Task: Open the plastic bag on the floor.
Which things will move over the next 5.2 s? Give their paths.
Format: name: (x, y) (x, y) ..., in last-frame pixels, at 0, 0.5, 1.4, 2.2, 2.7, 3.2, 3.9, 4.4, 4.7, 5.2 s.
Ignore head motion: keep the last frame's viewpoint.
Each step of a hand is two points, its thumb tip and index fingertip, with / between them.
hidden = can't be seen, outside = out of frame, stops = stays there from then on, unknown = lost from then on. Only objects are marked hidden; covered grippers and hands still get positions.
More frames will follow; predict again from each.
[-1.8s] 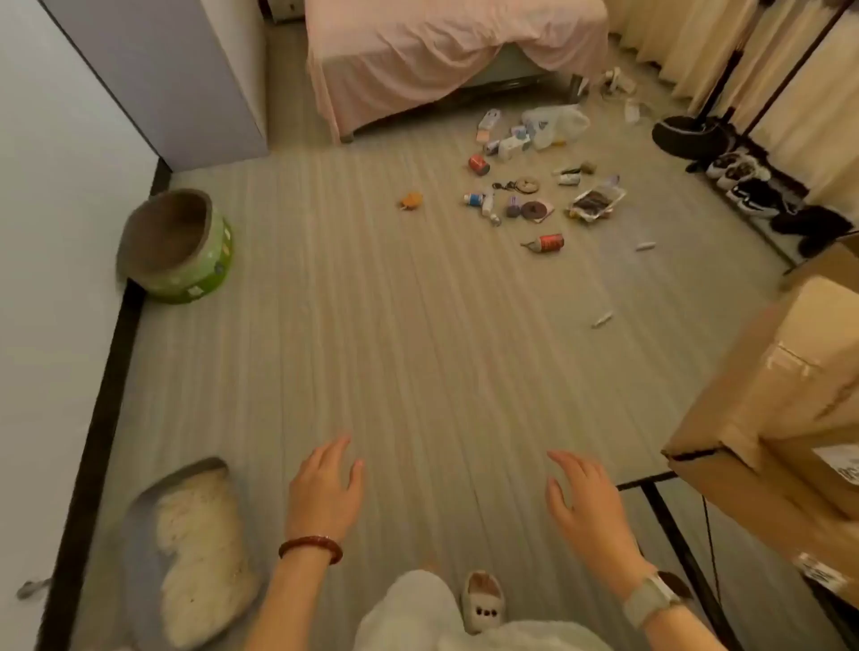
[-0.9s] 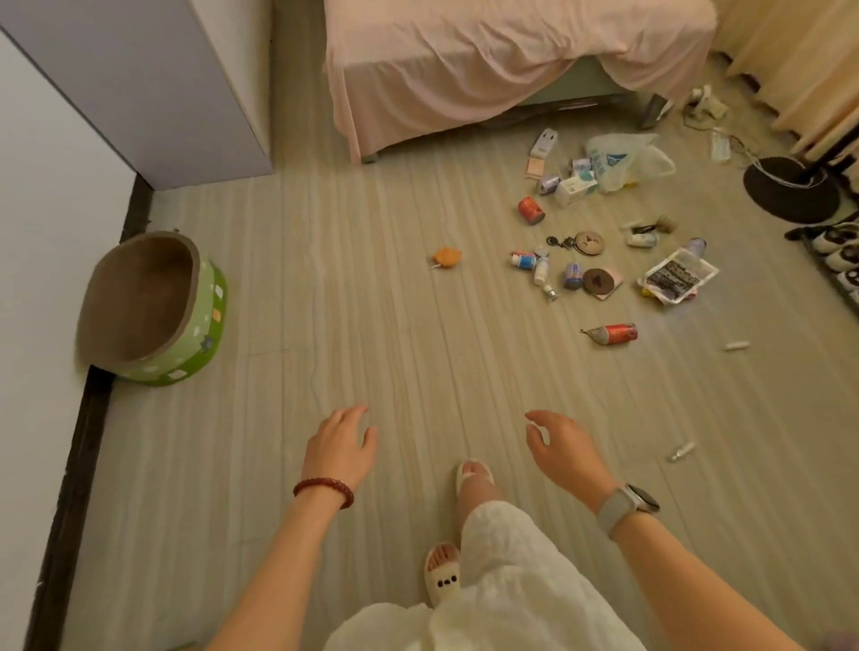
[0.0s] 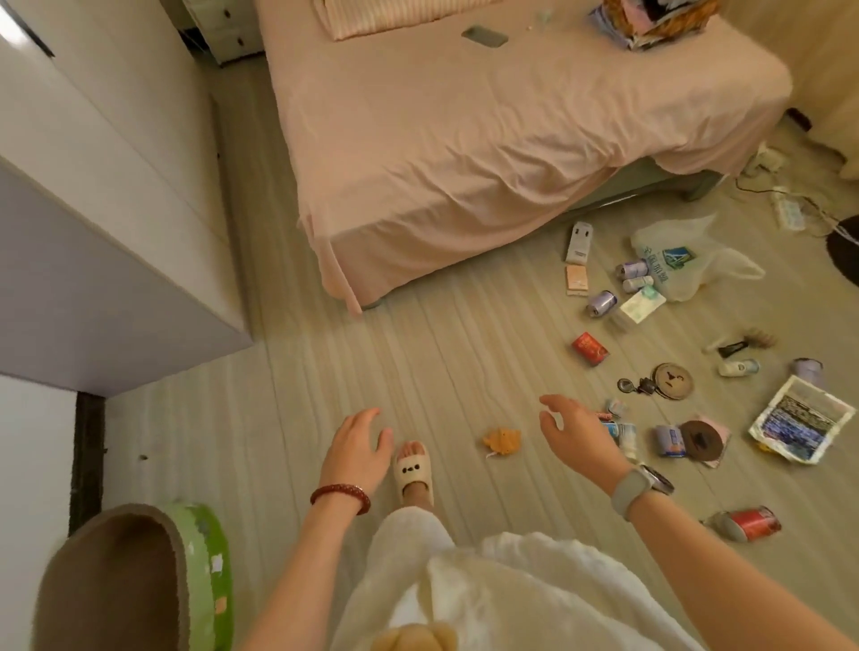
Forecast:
white plastic bag with blue logo: (687, 258) (687, 258) (687, 258) (687, 258) (687, 258) (687, 258) (693, 253) (733, 307) (739, 312) (725, 299)
left hand: (385, 422)/(377, 402) (485, 201)/(486, 198) (755, 53)/(758, 58) outside outside outside (713, 265)/(701, 270) (759, 315)/(747, 320) (761, 307)/(752, 327) (741, 329)/(747, 322)
right hand: (540, 411)/(538, 398) (584, 260)/(587, 261) (815, 109)/(817, 123) outside outside (840, 216)/(821, 228) (696, 257)/(692, 259) (697, 287)/(690, 293) (724, 298)/(721, 302) (707, 279)/(703, 281)

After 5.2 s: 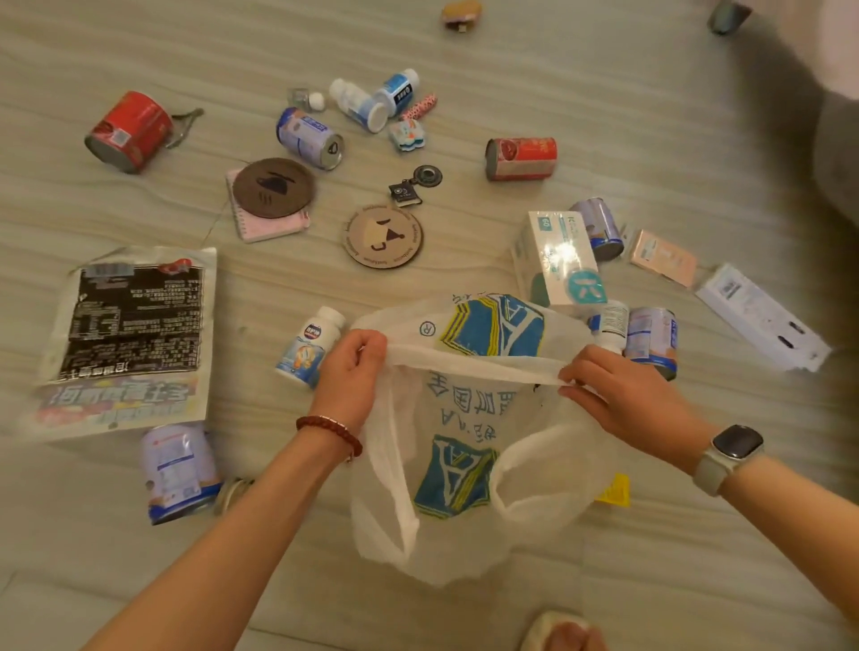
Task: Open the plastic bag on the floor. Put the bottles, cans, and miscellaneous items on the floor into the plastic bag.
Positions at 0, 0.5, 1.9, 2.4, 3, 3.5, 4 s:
white plastic bag with blue logo: (470, 430) (440, 446) (433, 413) (454, 421) (459, 402) (446, 423) (446, 423)
small yellow box: (613, 490) (613, 490) (613, 490) (613, 490) (613, 490) (587, 444) (477, 372)
white bottle with light blue cartoon label: (310, 345) (310, 345) (310, 345) (310, 345) (310, 345) (314, 339) (442, 388)
left hand: (380, 332)/(389, 346) (404, 407)/(399, 398) (401, 419)/(384, 371) (388, 370)/(374, 382) (367, 375)/(359, 354) (325, 358)/(295, 329) (435, 414)/(433, 359)
right hand: (559, 397)/(560, 383) (538, 378)/(526, 372) (491, 393)/(482, 345) (469, 377)/(444, 341) (526, 434)/(533, 404) (553, 444)/(558, 406) (489, 351)/(480, 323)

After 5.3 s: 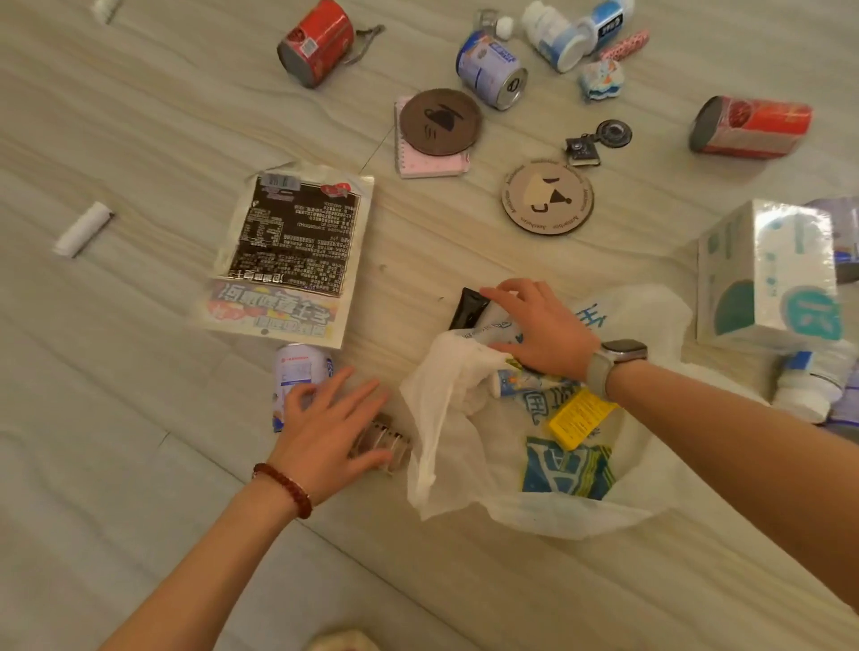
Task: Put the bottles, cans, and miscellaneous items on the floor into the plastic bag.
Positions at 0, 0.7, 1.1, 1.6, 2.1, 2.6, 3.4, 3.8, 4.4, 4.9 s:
white plastic bag with blue logo: (550, 416) (550, 416) (550, 416) (550, 416) (550, 416) (550, 416) (572, 421) (576, 401) (558, 386) (558, 386)
beige claw hair clip: (381, 444) (483, 436) (616, 490) (566, 441) (540, 442) stops
slim white tube: hidden (490, 296) (680, 431) (622, 453) (608, 443) stops
black cosmetic tube: (468, 309) (468, 309) (468, 309) (468, 309) (446, 310) (503, 290) (702, 417) stops
lavender and blue can: (302, 383) (302, 383) (302, 383) (302, 383) (309, 383) (348, 374) (617, 448) (567, 363) (553, 372) (553, 372)
left hand: (391, 448)/(377, 405) (506, 470)/(488, 399) (619, 521)/(592, 472) (557, 473)/(538, 419) (329, 364)/(249, 343) (388, 380)/(337, 326) (620, 487)/(611, 416) (558, 416)/(558, 347) (515, 270)/(503, 256) (243, 268)/(208, 257)
right hand: (484, 341)/(482, 283) (504, 302)/(499, 276) (684, 446)/(688, 432) (634, 417)/(627, 385) (456, 310)/(449, 274) (496, 314)/(499, 257) (671, 360)/(689, 308) (692, 317)/(684, 315) (605, 263)/(589, 230) (375, 271)/(374, 243)

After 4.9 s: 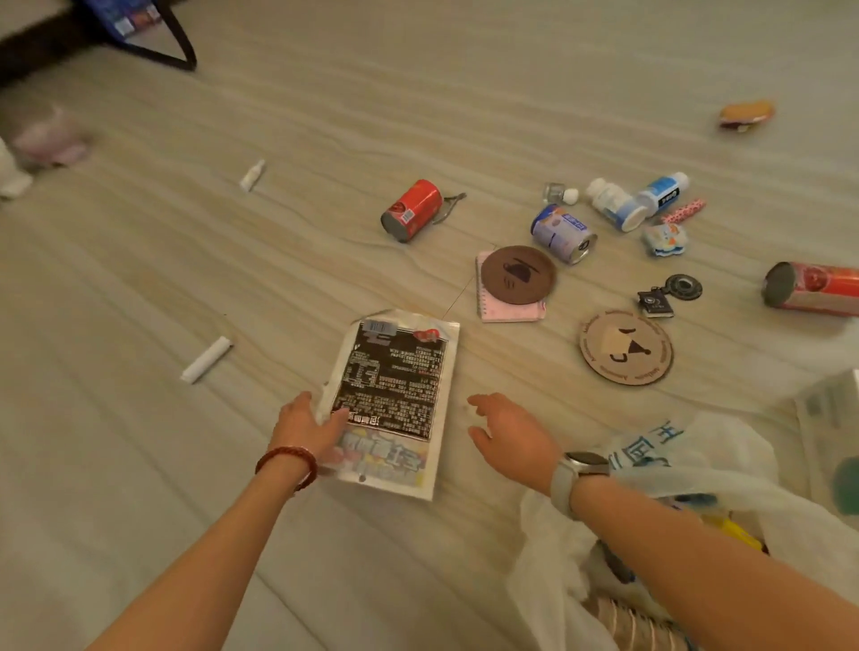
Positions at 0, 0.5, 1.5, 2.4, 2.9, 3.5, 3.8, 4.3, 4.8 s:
white plastic bag with blue logo: (664, 544) (664, 544) (664, 544) (664, 544) (664, 544) (664, 544) (664, 544) (699, 563) (686, 591)
flat black and silver snack packet: (389, 400) (405, 462) (446, 487) outside (712, 529) (768, 556) (678, 540) (661, 513) (651, 503)
small dark bottle with black cap: hidden (367, 418) (374, 423) (646, 609) (609, 496) (761, 519) (796, 557) (812, 579) (810, 640)
left hand: (345, 410)/(313, 395) (366, 433)/(378, 411) (389, 419)/(397, 402) (658, 635)/(682, 582) (601, 501)/(610, 453) (727, 516)/(744, 475) (729, 524)/(774, 500) (800, 594)/(814, 543) (646, 505)/(628, 433)
right hand: (469, 423)/(465, 392) (417, 413)/(407, 357) (445, 441)/(453, 454) outside (754, 512)/(748, 495) outside (852, 589)/(813, 574) outside outside

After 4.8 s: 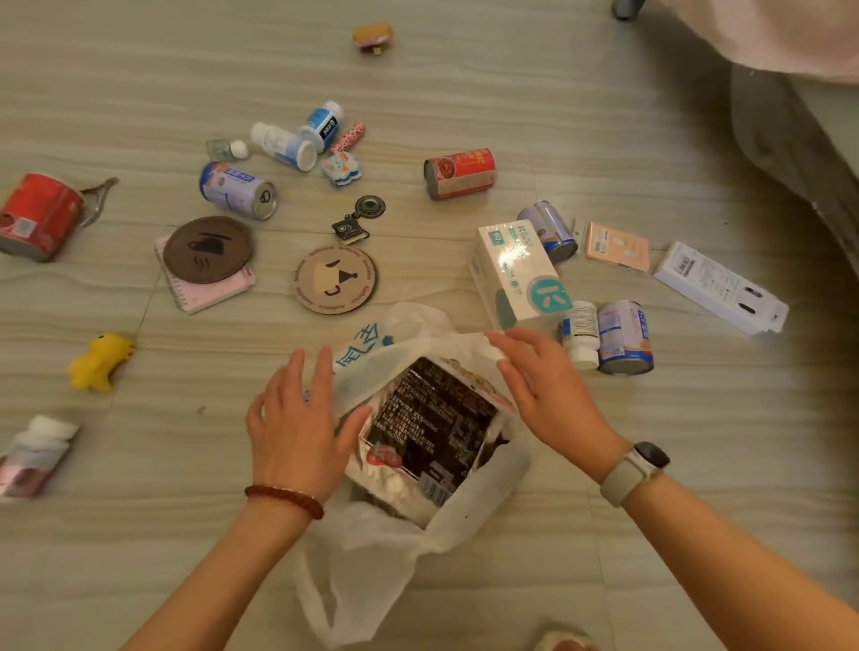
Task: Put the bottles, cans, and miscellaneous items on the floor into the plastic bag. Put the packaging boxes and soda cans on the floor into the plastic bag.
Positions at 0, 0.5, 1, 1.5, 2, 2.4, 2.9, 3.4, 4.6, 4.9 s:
white plastic bag with blue logo: (409, 456) (379, 483) (347, 423) (351, 431) (361, 424) (361, 424) (361, 424) (361, 424) (405, 412) (389, 406)
small dark bottle with black cap: (481, 437) (485, 487) hidden hidden hidden hidden hidden hidden hidden hidden
white and teal box: (521, 275) (521, 275) (521, 275) (521, 275) (521, 275) (512, 264) (498, 265) (289, 344) (400, 331) (443, 390)
white pill bottle with blue and green label: (580, 334) (580, 334) (580, 334) (580, 334) (580, 334) (575, 330) (575, 336) (431, 371) (417, 395) (417, 395)
left hand: (359, 408)/(326, 357) (263, 427)/(274, 433) (244, 377)/(206, 327) (323, 421)/(312, 368) (416, 324)/(408, 301) (576, 269)/(504, 237) (537, 277)/(508, 215) (308, 366)/(280, 297) (392, 395)/(404, 338) (419, 447)/(440, 395)
right hand: (498, 359)/(487, 324) (435, 413)/(444, 399) (438, 316)/(445, 302) (393, 404)/(387, 361) (532, 319)/(535, 287) (544, 395)/(570, 352) (568, 366)/(577, 347) (455, 402)/(449, 372) (435, 243)/(431, 244) (436, 207)/(440, 229)

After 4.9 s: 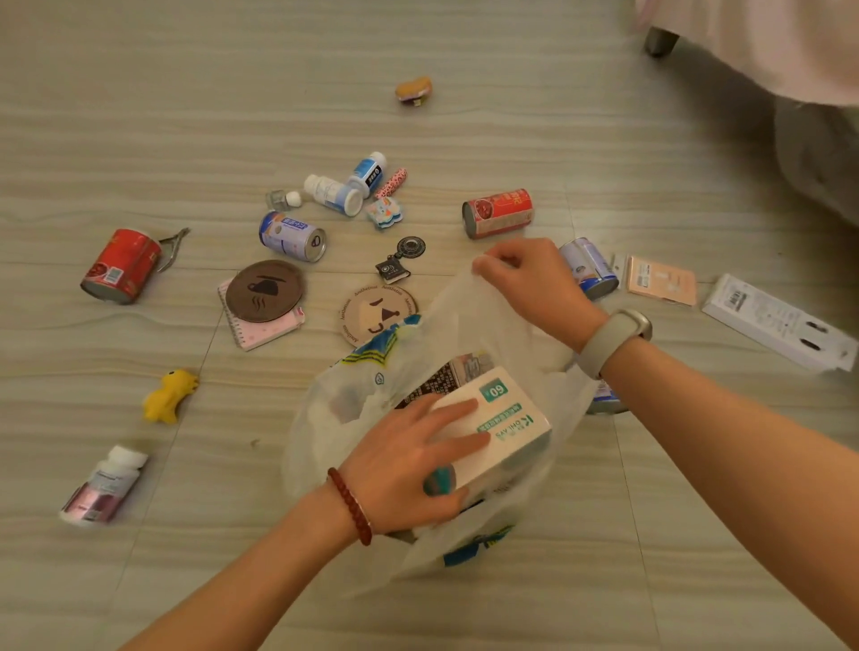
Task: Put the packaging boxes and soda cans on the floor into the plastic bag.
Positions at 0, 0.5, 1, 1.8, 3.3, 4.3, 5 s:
white plastic bag with blue logo: (429, 443) (409, 431) (380, 407) (380, 407) (394, 415) (425, 402) (405, 403)
white and teal box: (486, 432) (395, 346) (389, 332) stops
lavender and blue can: (604, 396) (604, 396) (604, 396) (677, 327) (384, 388) (445, 382) (469, 385)
lavender and blue can: (588, 267) (588, 267) (588, 267) (595, 275) (307, 388) (364, 379) (444, 459)
left hand: (463, 490)/(483, 438) (354, 389)/(389, 333) (423, 348)/(432, 325) (570, 285)/(616, 252) (342, 385)/(316, 377) (398, 387)/(363, 356) (437, 510)/(450, 440)
right hand: (477, 256)/(480, 275) (460, 316)/(452, 313) (506, 343)/(492, 321) (607, 361)/(643, 342) (373, 422)/(393, 311) (457, 393)/(451, 339) (522, 360)/(523, 358)

